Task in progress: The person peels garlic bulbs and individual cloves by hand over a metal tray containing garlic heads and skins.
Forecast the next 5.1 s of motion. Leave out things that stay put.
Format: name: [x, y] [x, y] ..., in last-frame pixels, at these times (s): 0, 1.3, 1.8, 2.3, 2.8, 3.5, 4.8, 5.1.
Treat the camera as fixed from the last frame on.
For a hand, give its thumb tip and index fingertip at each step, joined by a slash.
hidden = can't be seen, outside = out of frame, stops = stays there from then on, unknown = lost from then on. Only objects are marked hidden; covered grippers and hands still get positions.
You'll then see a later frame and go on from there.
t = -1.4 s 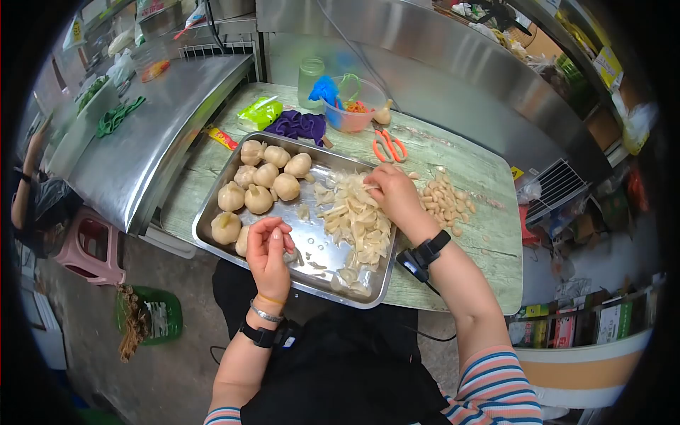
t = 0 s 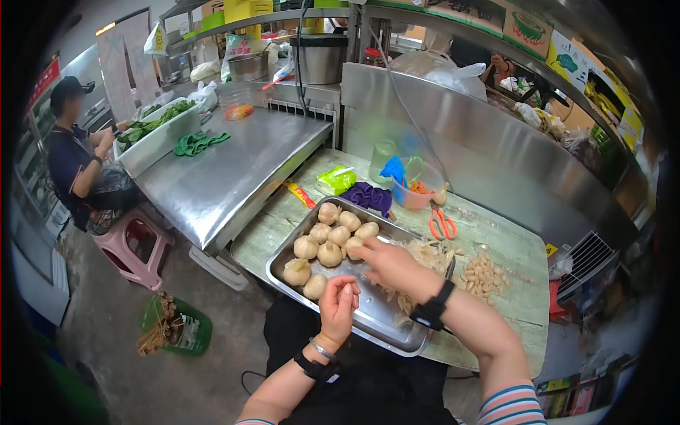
garlic bulb: [354, 248] [392, 296] [391, 298] [391, 300] [383, 298] [388, 307] [387, 303] [375, 298]
left hand: [350, 284]/[353, 277] [381, 300]/[389, 290] [382, 301]/[387, 293] [384, 299]/[384, 294] [348, 271]/[351, 269] [381, 300]/[381, 292] [376, 297]/[377, 294] [358, 278]/[360, 279]
right hand: [367, 272]/[358, 255] [395, 298]/[400, 292] [387, 303]/[393, 296] [387, 303]/[393, 296] [393, 296]/[401, 298] [394, 297]/[395, 293] [387, 300]/[395, 297] [387, 300]/[393, 297]

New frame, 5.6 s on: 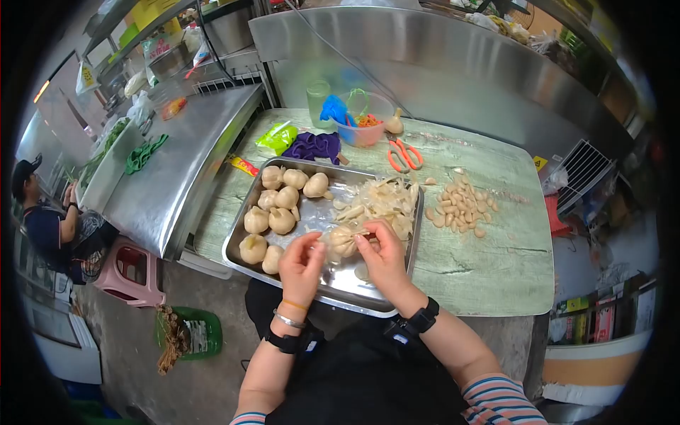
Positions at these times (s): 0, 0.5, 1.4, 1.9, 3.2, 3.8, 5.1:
garlic bulb: [342, 241] [335, 252] [340, 255] [339, 254] [346, 258] stops
left hand: [318, 243]/[313, 232] [330, 251]/[330, 246] [332, 245]/[328, 242] [321, 236]/[329, 239] [334, 241]/[338, 240] [335, 247]/[333, 245] [332, 251]/[331, 250]
right hand: [357, 238]/[360, 231] [341, 257]/[342, 249] [350, 247]/[352, 237] [343, 247]/[346, 232] [346, 249]/[343, 237] [345, 255]/[344, 245] [343, 256]/[342, 249]

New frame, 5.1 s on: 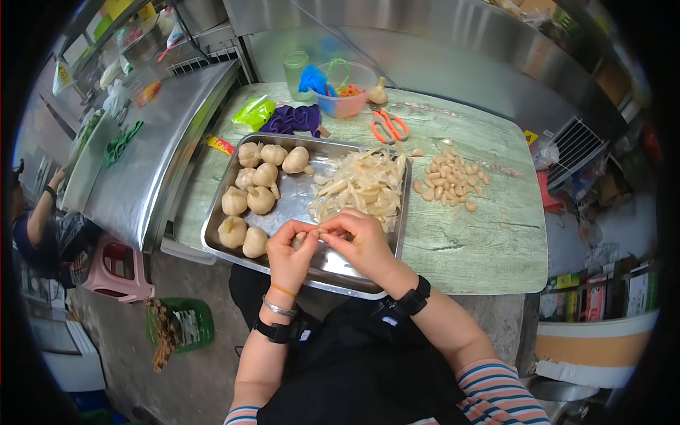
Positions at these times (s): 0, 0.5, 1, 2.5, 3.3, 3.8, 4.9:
garlic clove: [320, 232] [328, 227] [324, 224] [354, 226] hidden hidden hidden
garlic clove: [300, 239] [301, 238] [302, 236] [313, 232] [334, 229] [330, 230] [329, 224]
left hand: [314, 231]/[314, 230] [313, 229]/[320, 228] [320, 226]/[317, 220] [296, 211]/[319, 199] [329, 234]/[328, 226] [322, 232]/[321, 230] [320, 224]/[324, 221]
right hand: [326, 235]/[325, 227] [339, 216]/[335, 207] [335, 225]/[332, 218] [343, 212]/[340, 212] [334, 217]/[341, 219] [333, 218]/[336, 221] [337, 213]/[333, 211]

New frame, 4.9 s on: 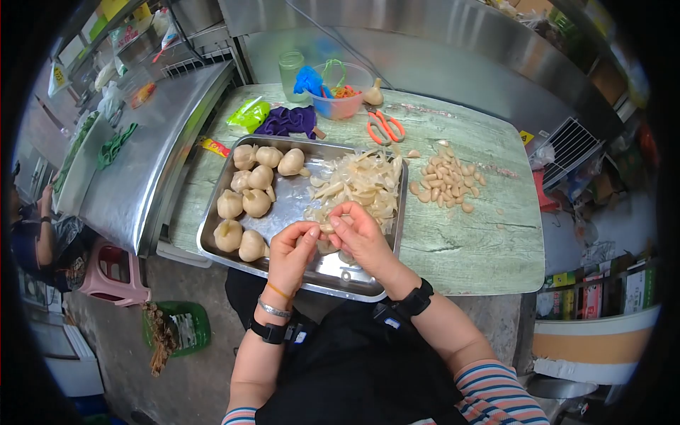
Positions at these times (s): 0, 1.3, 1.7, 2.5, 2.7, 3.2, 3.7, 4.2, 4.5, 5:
garlic bulb: [326, 246] [326, 246] [326, 246] [326, 246] [326, 246] [326, 246] [326, 246] [326, 246] [331, 237] [327, 229]
garlic clove: hidden hidden [351, 232] [350, 233] [349, 233] [364, 222] hidden hidden hidden hidden
garlic clove: [326, 227] [323, 226] [321, 223] [314, 226] [316, 226] [300, 223] hidden hidden hidden hidden
left hand: [317, 227]/[320, 224] [324, 233]/[327, 211] [318, 229]/[319, 215] [311, 226]/[309, 216] [310, 224]/[309, 213] [293, 214]/[306, 214] [311, 222]/[309, 203] [323, 235]/[327, 224] [323, 230]/[318, 219] [319, 230]/[312, 217]
right hand: [334, 216]/[330, 214] [328, 227]/[322, 225] [331, 226]/[328, 222] [326, 231]/[324, 227] [328, 231]/[326, 227] [344, 212]/[345, 205] [332, 224]/[331, 215] [370, 196]/[358, 190] [335, 216]/[338, 202] [326, 237]/[333, 204]

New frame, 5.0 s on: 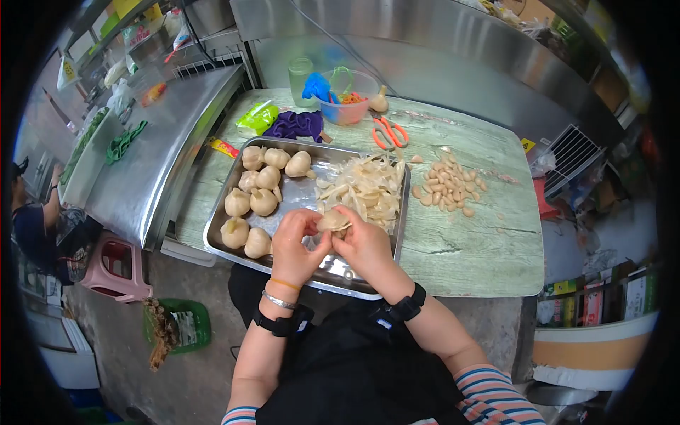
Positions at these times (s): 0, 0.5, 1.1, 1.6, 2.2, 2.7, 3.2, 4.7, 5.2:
garlic bulb: [333, 223] [310, 227] [316, 228] [325, 227] [332, 218] [329, 228] [325, 238] stops
garlic clove: hidden hidden hidden [298, 226] [304, 216] [316, 225] [324, 219] [328, 227] [335, 223]
left hand: [323, 228]/[317, 215] [313, 231]/[305, 221] [313, 232]/[307, 220] [299, 223]/[304, 218] [300, 217]/[299, 202] [306, 216]/[310, 207] [319, 224]/[321, 218] [319, 226]/[322, 220] [311, 225]/[311, 218]
right hand: [330, 236]/[338, 204] [320, 241]/[322, 209] [323, 242]/[322, 213] [322, 239]/[323, 212] [329, 229]/[335, 204] [322, 237]/[319, 213] [327, 226]/[329, 217] [334, 220]/[336, 214] [334, 215]/[328, 218]

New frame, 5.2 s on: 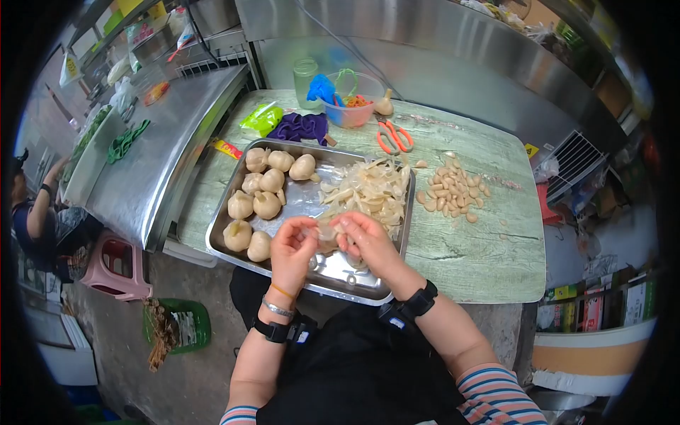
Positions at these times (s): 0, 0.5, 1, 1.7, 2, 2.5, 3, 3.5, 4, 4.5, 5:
garlic bulb: [327, 242] [331, 239] [330, 231] [336, 223] [329, 233] [324, 249] [333, 252] stops
garlic clove: [339, 228] [366, 233] hidden hidden hidden hidden hidden hidden hidden hidden hidden
garlic clove: hidden hidden hidden [318, 225] [298, 219] [296, 217] [324, 229] [336, 232] [323, 228] [328, 226] [331, 229]
left hand: [316, 230]/[315, 223] [320, 228]/[316, 219] [321, 232]/[321, 223] [320, 224]/[316, 216] [286, 211]/[299, 208] [282, 212]/[290, 203] [320, 228]/[323, 220] [333, 236]/[337, 227] [316, 227]/[325, 218] [325, 232]/[323, 220] [331, 234]/[330, 222]
right hand: [338, 221]/[333, 223] [362, 209]/[354, 205] [328, 246]/[332, 223] [329, 238]/[331, 219] [328, 244]/[332, 220] [322, 259]/[329, 234] [332, 239]/[333, 233] [338, 237]/[339, 240] [352, 219]/[354, 219] [338, 231]/[336, 225] [339, 232]/[341, 231]

